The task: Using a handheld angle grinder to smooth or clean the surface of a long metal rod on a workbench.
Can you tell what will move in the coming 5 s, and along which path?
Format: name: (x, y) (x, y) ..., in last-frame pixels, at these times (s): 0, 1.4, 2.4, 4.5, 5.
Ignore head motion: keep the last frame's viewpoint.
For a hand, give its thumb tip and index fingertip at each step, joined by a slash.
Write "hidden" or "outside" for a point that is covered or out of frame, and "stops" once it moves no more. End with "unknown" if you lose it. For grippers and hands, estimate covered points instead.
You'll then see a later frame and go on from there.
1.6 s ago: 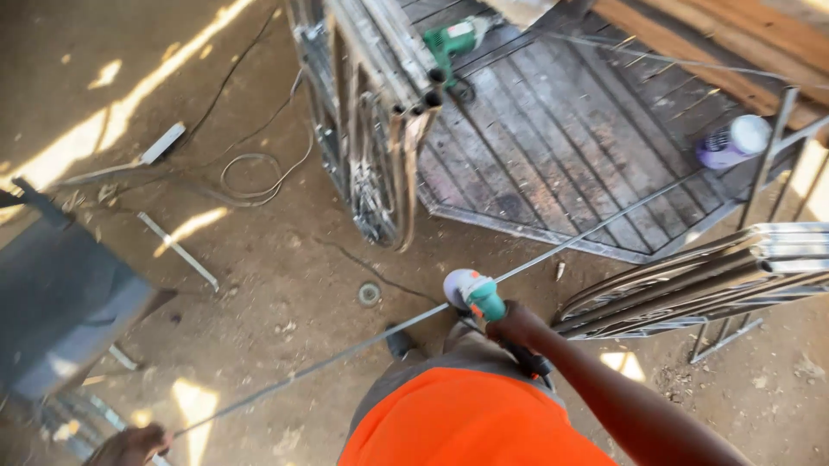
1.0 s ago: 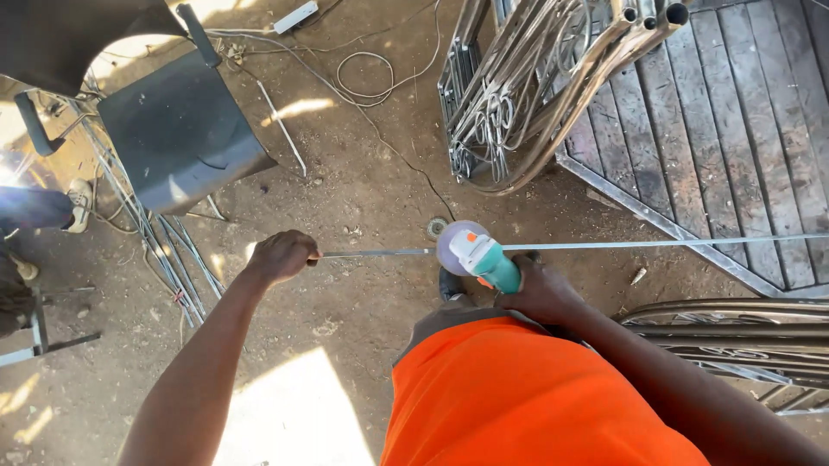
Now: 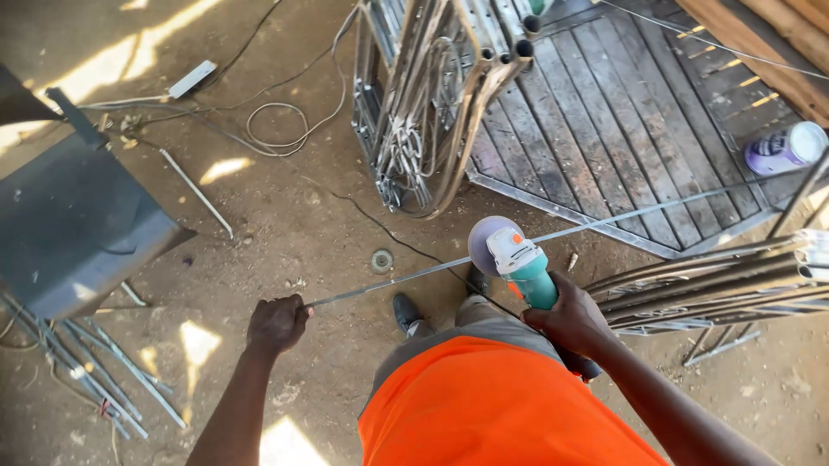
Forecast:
teal angle grinder: (531, 278) (745, 271) (551, 271) hidden hidden
long thin metal rod: (464, 260) (567, 220) (277, 139) outside hidden
left hand: (305, 310)/(297, 316) (556, 228)/(536, 235) (268, 377)/(274, 401) outside outside
right hand: (522, 317)/(536, 288) (710, 272)/(715, 280) (519, 290)/(529, 284) unknown

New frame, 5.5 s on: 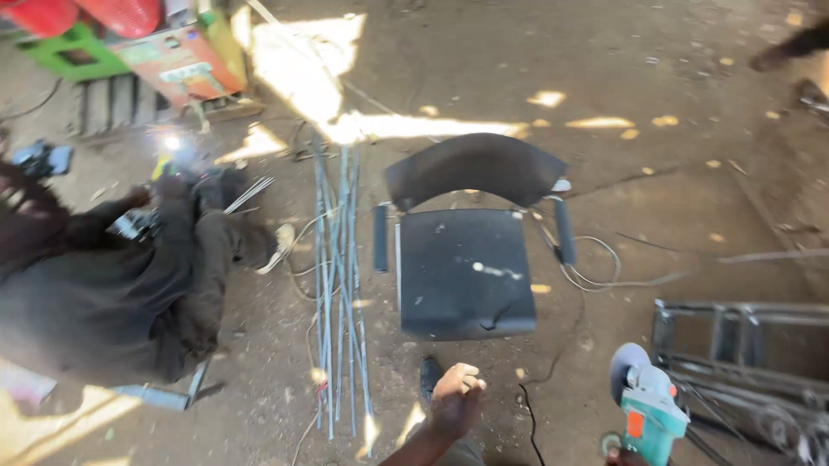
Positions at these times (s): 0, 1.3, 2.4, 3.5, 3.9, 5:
left hand: (480, 382)/(477, 376) outside outside outside outside outside

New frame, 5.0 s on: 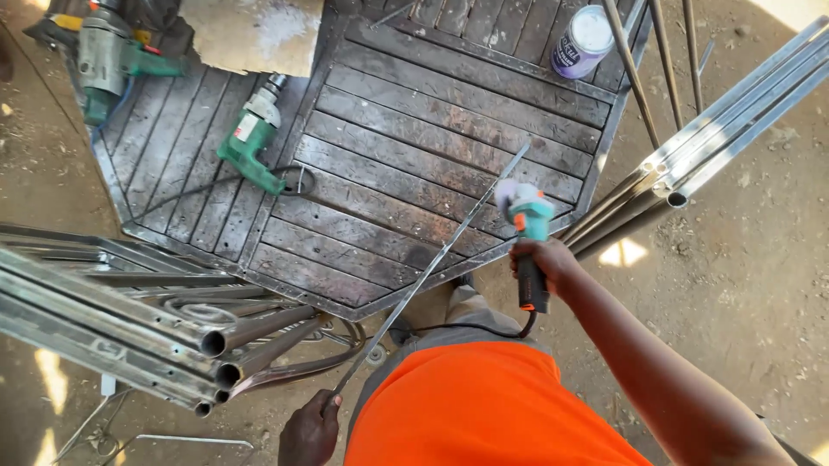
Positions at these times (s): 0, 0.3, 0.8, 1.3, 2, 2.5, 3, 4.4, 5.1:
teal angle grinder: (531, 227) (500, 228) (542, 175) (490, 242) (517, 208) (465, 278) (543, 175) (566, 212) (565, 210)
long thin metal rod: (378, 337) (369, 344) (371, 348) (366, 346) (365, 353) (365, 355) (369, 352) (424, 226) (418, 258)
left hand: (334, 395)/(337, 406) (337, 387)/(337, 396) (338, 390)/(339, 398) (337, 389)/(334, 403) (342, 397)/(338, 409) (343, 395)/(340, 407) (348, 399)/(345, 412) (425, 232)/(427, 246) (411, 258)/(402, 258)
right hand: (511, 252)/(517, 250) (489, 254)/(497, 250) (523, 200)/(531, 197) (494, 272)/(494, 252) (509, 238)/(516, 228) (473, 305)/(467, 276) (529, 199)/(535, 191) (550, 243)/(558, 228) (549, 238)/(558, 227)

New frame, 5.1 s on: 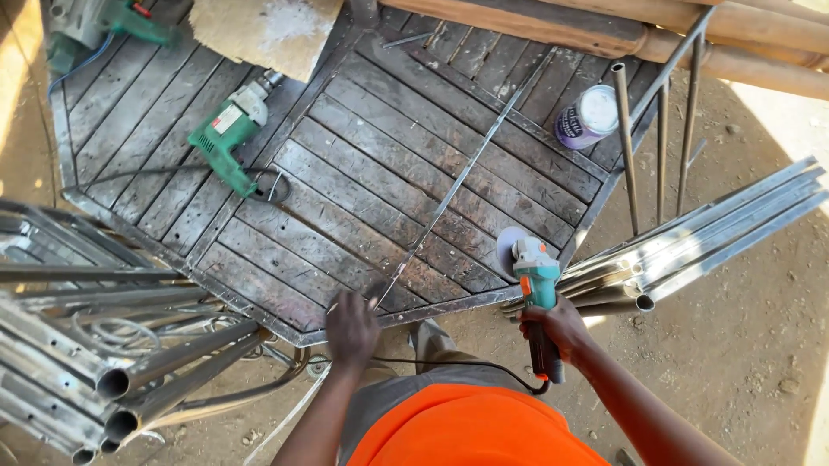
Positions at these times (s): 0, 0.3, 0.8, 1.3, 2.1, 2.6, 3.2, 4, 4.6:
teal angle grinder: (539, 290) (523, 247) (512, 187) (505, 184) (446, 267) (462, 232) (467, 226) (473, 215) (435, 282)
long thin metal rod: (382, 298) (360, 336) (389, 339) (385, 347) (355, 338) stops
left hand: (373, 301)/(365, 298) (318, 403)/(310, 391) (334, 434)/(331, 431) (347, 395)/(347, 400) (317, 402)/(321, 421) stops
right hand: (517, 316)/(528, 305) (503, 275)/(513, 264) (493, 208)/(499, 209) (488, 204)/(493, 204) (440, 296)/(448, 275) (450, 263)/(459, 250) (454, 255)/(462, 249) (464, 245)/(472, 233) (439, 310)/(441, 293)

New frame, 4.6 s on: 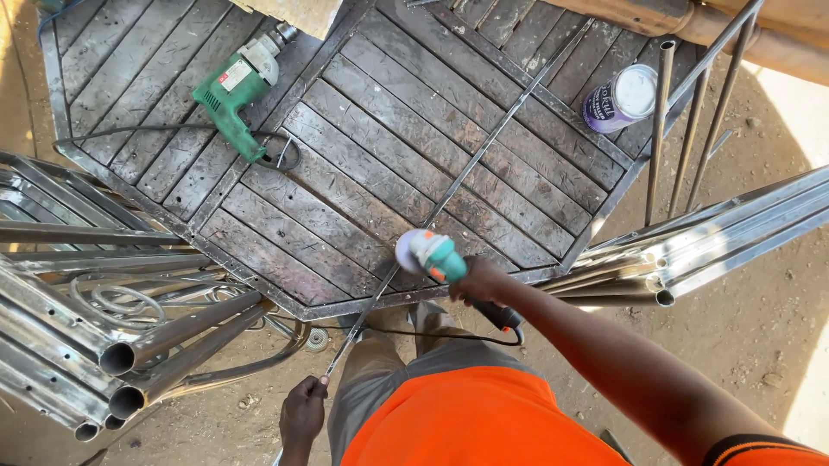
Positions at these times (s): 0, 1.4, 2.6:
teal angle grinder: (449, 265) (417, 299) (400, 351)
long thin metal rod: (363, 316) (352, 337) (322, 389)
left hand: (324, 376)/(327, 398) (328, 377)/(327, 398) (309, 413)/(320, 415)
right hand: (453, 294)/(455, 276) (416, 331)/(421, 317) (403, 387)/(416, 342)

